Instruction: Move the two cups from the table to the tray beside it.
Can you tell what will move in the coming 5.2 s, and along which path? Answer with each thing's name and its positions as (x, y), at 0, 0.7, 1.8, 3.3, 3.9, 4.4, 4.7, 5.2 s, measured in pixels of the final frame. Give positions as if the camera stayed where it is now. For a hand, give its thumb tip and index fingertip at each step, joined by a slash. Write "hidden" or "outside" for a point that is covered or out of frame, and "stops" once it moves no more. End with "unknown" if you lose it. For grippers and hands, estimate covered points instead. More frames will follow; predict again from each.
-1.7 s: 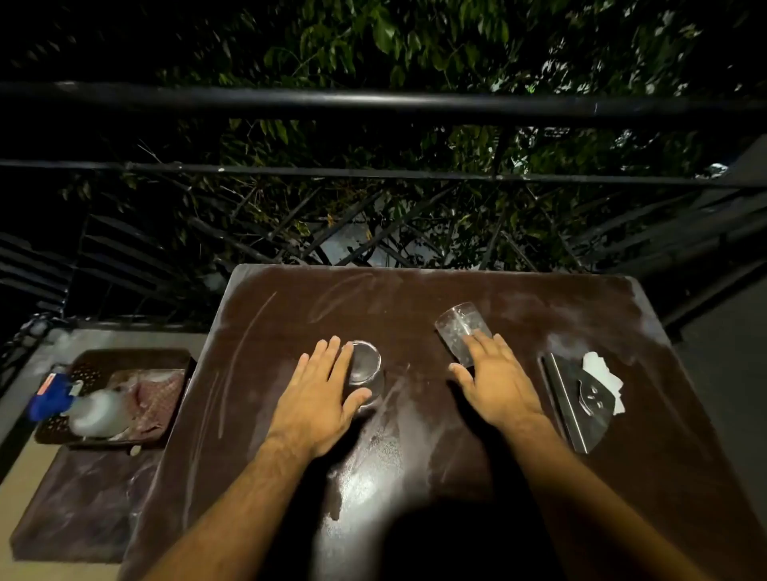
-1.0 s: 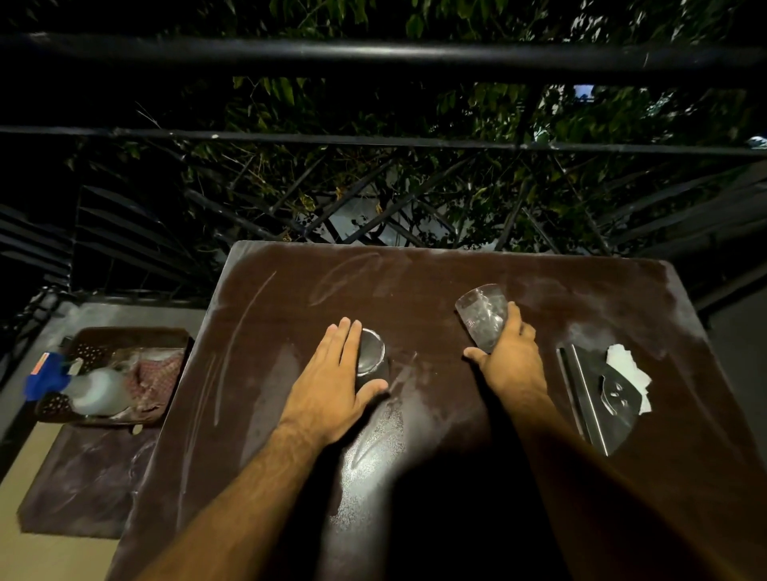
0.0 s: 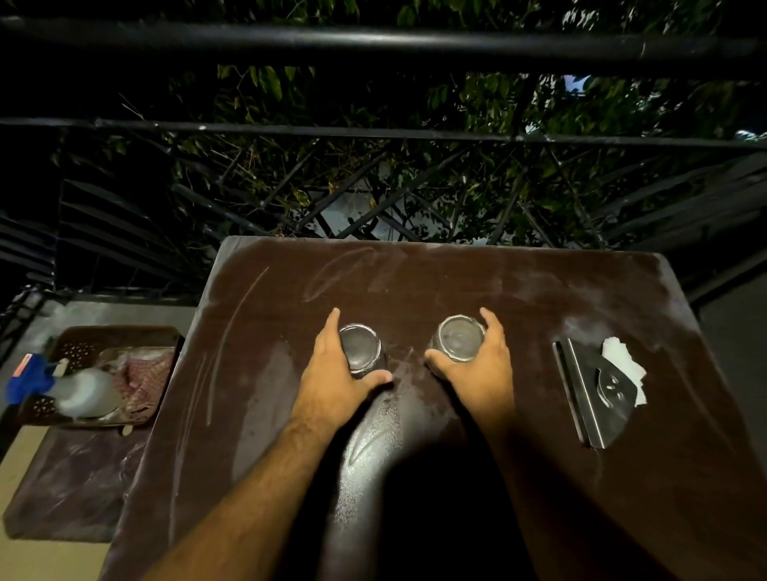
clear glass cup: (361, 349) (346, 348) (118, 375) outside (21, 464) (43, 460) (43, 455) (22, 460)
clear glass cup: (459, 339) (465, 348) (263, 349) (74, 463) (94, 457) (103, 454) (107, 454) (86, 457)
left hand: (394, 375)/(335, 308) (380, 364)/(332, 329) (156, 397)/(113, 355) (22, 477)/(6, 447) (47, 479)/(27, 445) (62, 480)/(42, 442) (63, 476)/(41, 437) outside
right hand: (427, 356)/(479, 310) (433, 364)/(476, 331) (225, 368)/(272, 324) (37, 491)/(92, 437) (61, 480)/(114, 435) (72, 477)/(125, 430) (74, 479)/(130, 431) (58, 437)/(100, 417)

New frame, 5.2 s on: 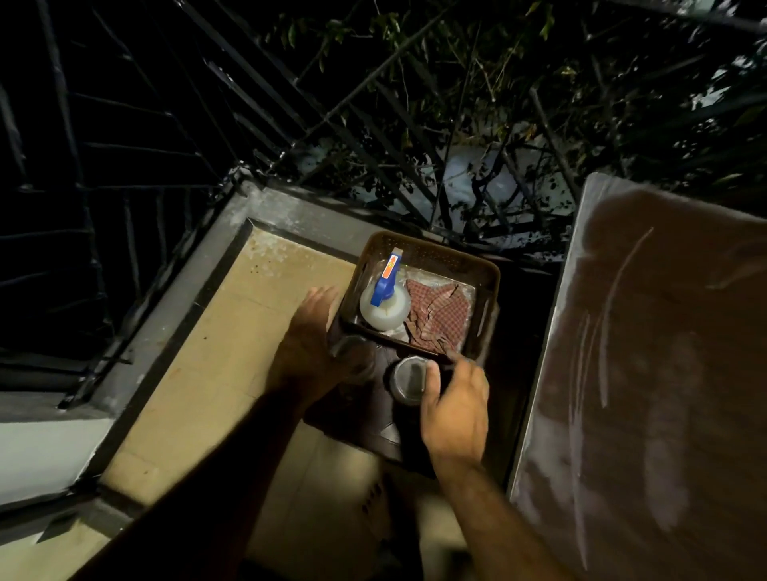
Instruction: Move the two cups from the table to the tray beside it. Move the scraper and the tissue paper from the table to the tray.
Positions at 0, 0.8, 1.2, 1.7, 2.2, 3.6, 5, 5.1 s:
left hand: (368, 344)/(326, 297) (462, 282)/(433, 223) (652, 321)/(600, 249) outside outside outside outside outside
right hand: (434, 362)/(454, 348) (623, 311)/(640, 277) outside outside outside outside outside outside

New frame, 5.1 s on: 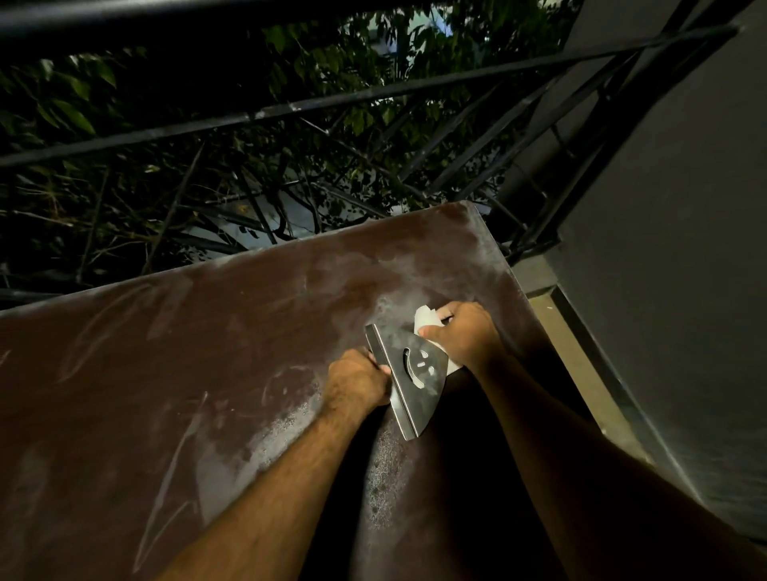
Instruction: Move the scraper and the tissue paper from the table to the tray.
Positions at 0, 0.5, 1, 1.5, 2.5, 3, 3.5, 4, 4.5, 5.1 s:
metal scraper with smiley cutout: (410, 376) (405, 375) (392, 378) (368, 383) (357, 383) (334, 386) (284, 412) (143, 454) outside outside
white tissue paper: (431, 328) (434, 336) (419, 356) (385, 365) (382, 412) (345, 366) (282, 398) (139, 438) outside outside
left hand: (382, 370)/(380, 374) (371, 380)/(374, 375) (391, 376)/(358, 347) (398, 427)/(345, 352) (383, 431)/(347, 377) (345, 422)/(286, 357) (255, 425)/(261, 400) (111, 480)/(109, 450) outside outside
right hand: (418, 333)/(435, 324) (420, 332)/(426, 325) (399, 335)/(395, 330) (404, 361)/(386, 331) (362, 361)/(394, 338) (354, 397)/(359, 365) (291, 420)/(275, 386) (169, 451)/(150, 424) outside outside

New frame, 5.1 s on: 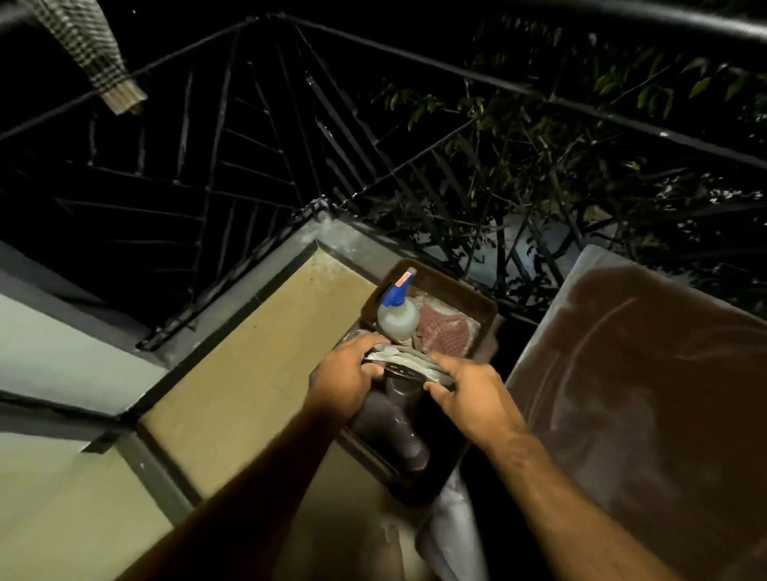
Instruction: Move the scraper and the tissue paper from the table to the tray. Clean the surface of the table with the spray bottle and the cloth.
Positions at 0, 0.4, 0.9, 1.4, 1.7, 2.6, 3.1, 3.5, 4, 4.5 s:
metal scraper with smiley cutout: (406, 369) (369, 385) (366, 404) (365, 408) (365, 407) stops
white tissue paper: (409, 361) (369, 378) (368, 400) stops
left hand: (375, 369)/(386, 341) (351, 370)/(353, 358) (348, 388)/(354, 384) (345, 397)/(354, 382) (347, 395)/(356, 379) (361, 353)/(358, 333) (383, 318)/(381, 285) (404, 312)/(393, 286) (413, 306)/(400, 285) (409, 298)/(405, 295)
right hand: (424, 385)/(424, 349) (383, 403)/(389, 374) (380, 422)/(386, 396) (379, 423)/(382, 400) (382, 422)/(383, 397) (422, 398)/(421, 381) (437, 337)/(444, 325) (430, 328)/(443, 305) (403, 340)/(430, 305) (416, 344)/(429, 311)

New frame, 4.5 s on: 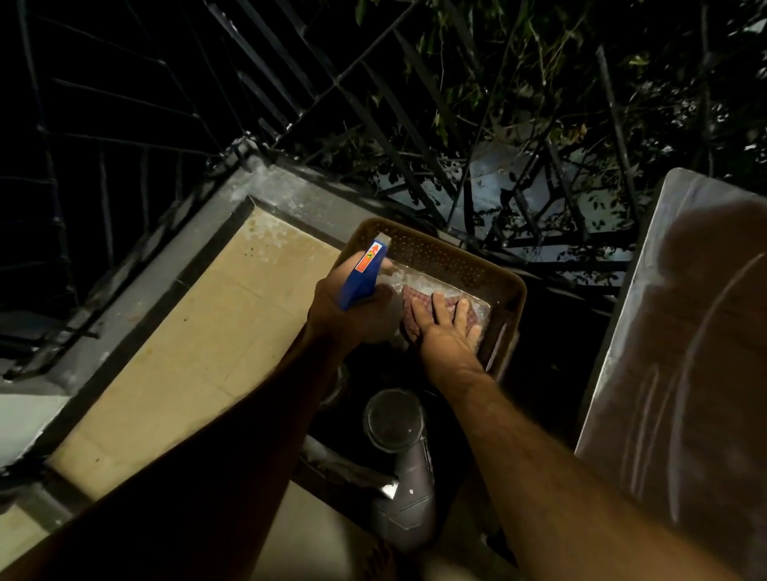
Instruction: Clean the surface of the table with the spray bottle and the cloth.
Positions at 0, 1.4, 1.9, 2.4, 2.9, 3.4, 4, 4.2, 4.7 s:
spray bottle with blue nozzle: (369, 294) (660, 377) outside outside outside outside outside outside outside
red checkered cloth: (434, 316) outside outside outside outside outside outside outside outside
left hand: (385, 286)/(379, 284) outside outside outside outside outside outside outside outside
right hand: (402, 346)/(416, 293) outside outside outside outside outside outside outside outside

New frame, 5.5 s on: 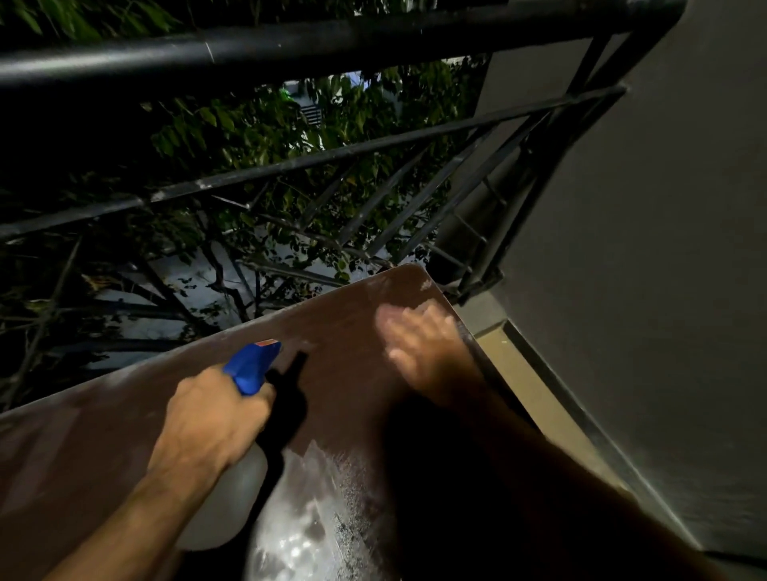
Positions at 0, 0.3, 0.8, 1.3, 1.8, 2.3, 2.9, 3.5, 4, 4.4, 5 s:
spray bottle with blue nozzle: (234, 437) (230, 440) (79, 555) outside outside outside outside outside outside outside outside
red checkered cloth: (401, 331) (382, 308) (258, 361) (108, 538) (170, 384) outside outside outside (246, 332) outside outside
left hand: (265, 380)/(250, 388) (258, 386)/(248, 401) (107, 477)/(106, 468) outside outside outside outside outside outside outside outside
right hand: (397, 344)/(397, 313) (365, 315)/(372, 290) (256, 378)/(252, 345) outside (138, 395)/(158, 359) outside outside outside (215, 344)/(235, 316) outside outside

